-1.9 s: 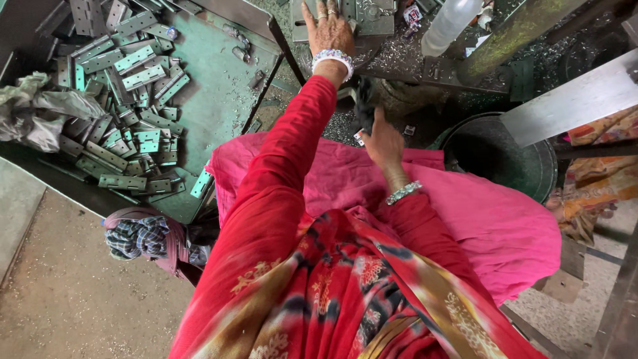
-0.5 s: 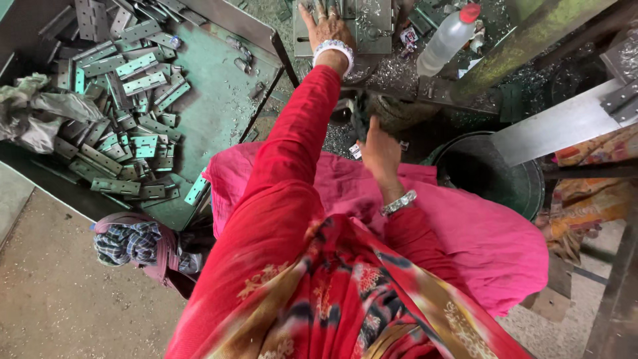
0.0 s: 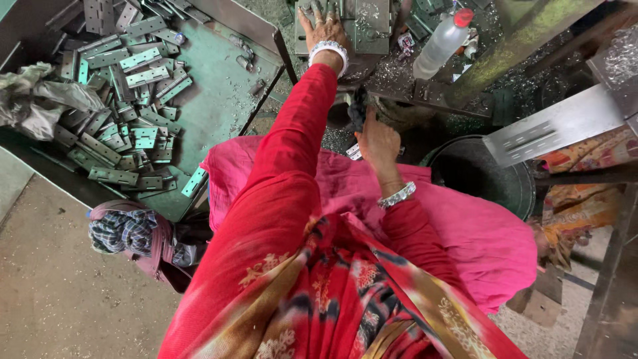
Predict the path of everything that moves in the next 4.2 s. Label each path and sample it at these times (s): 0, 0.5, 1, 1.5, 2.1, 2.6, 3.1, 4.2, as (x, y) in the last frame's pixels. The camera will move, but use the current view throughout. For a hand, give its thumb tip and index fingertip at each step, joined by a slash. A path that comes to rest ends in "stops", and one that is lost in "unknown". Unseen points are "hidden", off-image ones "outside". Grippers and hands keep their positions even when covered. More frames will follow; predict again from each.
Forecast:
crank lever with black cloth-wrapped handle: (358, 108) (353, 121) (359, 118) (361, 119) (375, 118) (424, 94) (424, 94) (377, 101)
steel hinge: (344, 12) (295, 71) hidden hidden hidden hidden hidden hidden
steel hinge: (194, 182) (194, 182) (194, 182) (186, 164) (174, 139) (404, 90) (413, 103) (367, 30)
left hand: (340, 33)/(336, 6) (302, 89)/(293, 66) (197, 174)/(172, 172) (205, 156)/(204, 151) (191, 133)/(176, 129) (368, 113)/(367, 94) (376, 108)/(373, 90) (361, 52)/(355, 47)
right hand: (358, 136)/(373, 112) (356, 152)/(370, 120) (360, 146)/(375, 117) (361, 147)/(374, 118) (372, 143)/(387, 115) (383, 127)/(405, 93) (399, 121)/(402, 105) (374, 130)/(391, 94)

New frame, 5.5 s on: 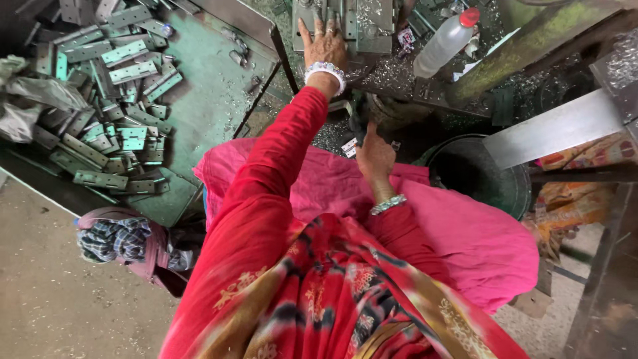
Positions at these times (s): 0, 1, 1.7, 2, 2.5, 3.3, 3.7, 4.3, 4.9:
steel hinge: (346, 24) (343, 17) (345, 7) (345, 5) (334, 56) (346, 55) (331, 31) (336, 34) (341, 34)
left hand: (341, 44)/(337, 16) (339, 37)/(335, 22) (335, 27)/(336, 7) (332, 36)/(331, 15) (331, 67)/(331, 48) (337, 83)/(362, 56) (334, 45)/(320, 28) (333, 53)/(327, 40) (331, 51)/(329, 39)
right hand: (354, 147)/(375, 121) (354, 147)/(372, 121) (355, 149)/(373, 124) (352, 151)/(370, 130) (350, 154)/(368, 129) (349, 153)/(367, 132) (347, 154)/(367, 131) (350, 150)/(370, 125) (351, 151)/(372, 126)

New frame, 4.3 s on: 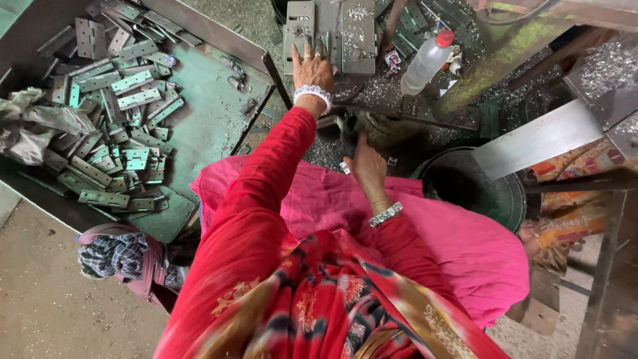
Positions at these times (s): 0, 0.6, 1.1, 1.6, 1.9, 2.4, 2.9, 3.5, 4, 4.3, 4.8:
crank lever with black cloth-wrapped handle: (348, 133) (353, 141) (353, 133) (352, 140) (352, 139) (355, 147) (349, 149) (355, 149) (361, 145) stops
steel hinge: (332, 50) (337, 50) (340, 38) (338, 42) (339, 32) (342, 39) (273, 99) hidden hidden hidden hidden
steel hinge: (104, 198) (104, 198) (104, 198) (104, 198) (104, 198) (104, 198) (104, 198) (104, 198) (104, 175) (105, 162) (107, 161)
left hand: (329, 67)/(324, 56) (327, 65)/(326, 55) (330, 64)/(331, 51) (331, 69)/(329, 60) (332, 54)/(332, 41) (336, 57)/(334, 42) (281, 116)/(277, 93) (144, 168)/(114, 168) (130, 170)/(93, 193) (139, 170)/(108, 175) (118, 170)/(104, 189)
right hand: (345, 158)/(364, 135) (346, 159)/(366, 136) (348, 156)/(365, 135) (348, 160)/(367, 139) (349, 160)/(368, 141) (352, 165)/(372, 146) (351, 174)/(367, 150) (354, 169)/(369, 145) (362, 169)/(377, 146) stops

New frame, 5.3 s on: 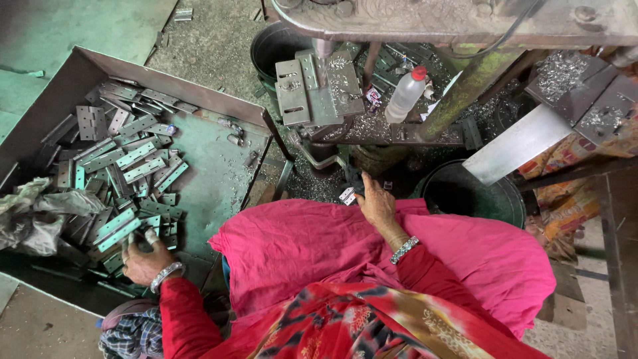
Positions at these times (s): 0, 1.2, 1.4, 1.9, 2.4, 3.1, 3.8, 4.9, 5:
crank lever with black cloth-wrapped handle: (352, 175) (354, 171) (354, 173) (345, 167) (341, 168) (347, 171) (342, 169) (338, 164) (338, 163)
steel hinge: hidden hidden hidden hidden hidden hidden (211, 176) (307, 84) (308, 83)
steel hinge: hidden hidden hidden (164, 235) (165, 217) (179, 225) stops
left hand: (148, 231)/(129, 237) (146, 245)/(117, 266) (157, 235)/(128, 251) (174, 252)/(147, 257) (184, 228)/(164, 226) (219, 192)/(215, 190) (210, 184)/(206, 178) (308, 105)/(302, 94) (317, 106)/(305, 93)
right hand: (355, 197)/(365, 170) (355, 194)/(366, 168) (356, 193)/(367, 168) (350, 189)/(361, 165) (349, 191)/(358, 167) (351, 193)/(360, 168) (345, 192)/(356, 167) (341, 182)/(353, 154) (339, 185)/(353, 159)

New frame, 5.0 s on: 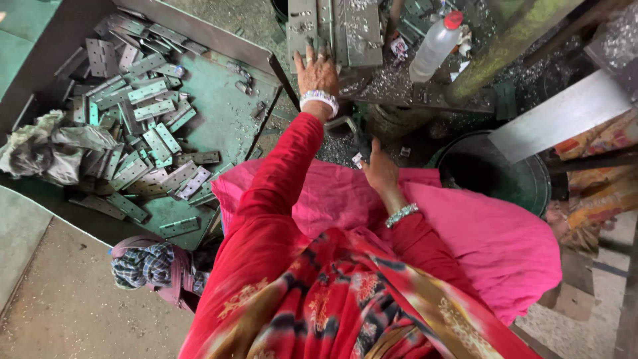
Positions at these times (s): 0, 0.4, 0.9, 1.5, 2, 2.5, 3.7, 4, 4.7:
steel hinge: (336, 42) (333, 35) (333, 37) (331, 29) (332, 24) (332, 29) (346, 29) (344, 53) (345, 62)
left hand: (344, 71)/(331, 54) (332, 59)/(329, 41) (337, 74)/(324, 47) (331, 59)/(324, 43) (331, 51)/(325, 36) (330, 56)/(324, 40) (339, 40)/(343, 23) (337, 62)/(332, 47) (336, 82)/(332, 68)

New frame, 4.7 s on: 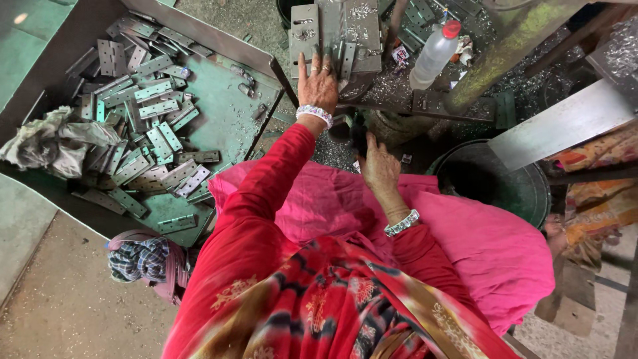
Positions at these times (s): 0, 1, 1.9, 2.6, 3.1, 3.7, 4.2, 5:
crank lever with black cloth-wrapped handle: (358, 133) (357, 137) (359, 134) (356, 134) (350, 136) (358, 145) (364, 144) (367, 144)
steel hinge: (345, 60) (336, 46) (339, 28) (335, 36) (314, 33) (228, 167) stops
left hand: (335, 79)/(332, 66) (340, 75)/(329, 58) (333, 57)/(332, 36) (341, 66)/(329, 40) (330, 66)/(320, 47) (222, 187)/(196, 192) (200, 163)/(188, 157) (231, 117)/(220, 112)
right hand: (358, 158)/(371, 130) (358, 166)/(375, 140) (359, 154)/(375, 131) (357, 153)/(373, 132) (358, 166)/(371, 140) (364, 165)/(373, 144) (369, 164)/(378, 141) (365, 165)/(377, 139)

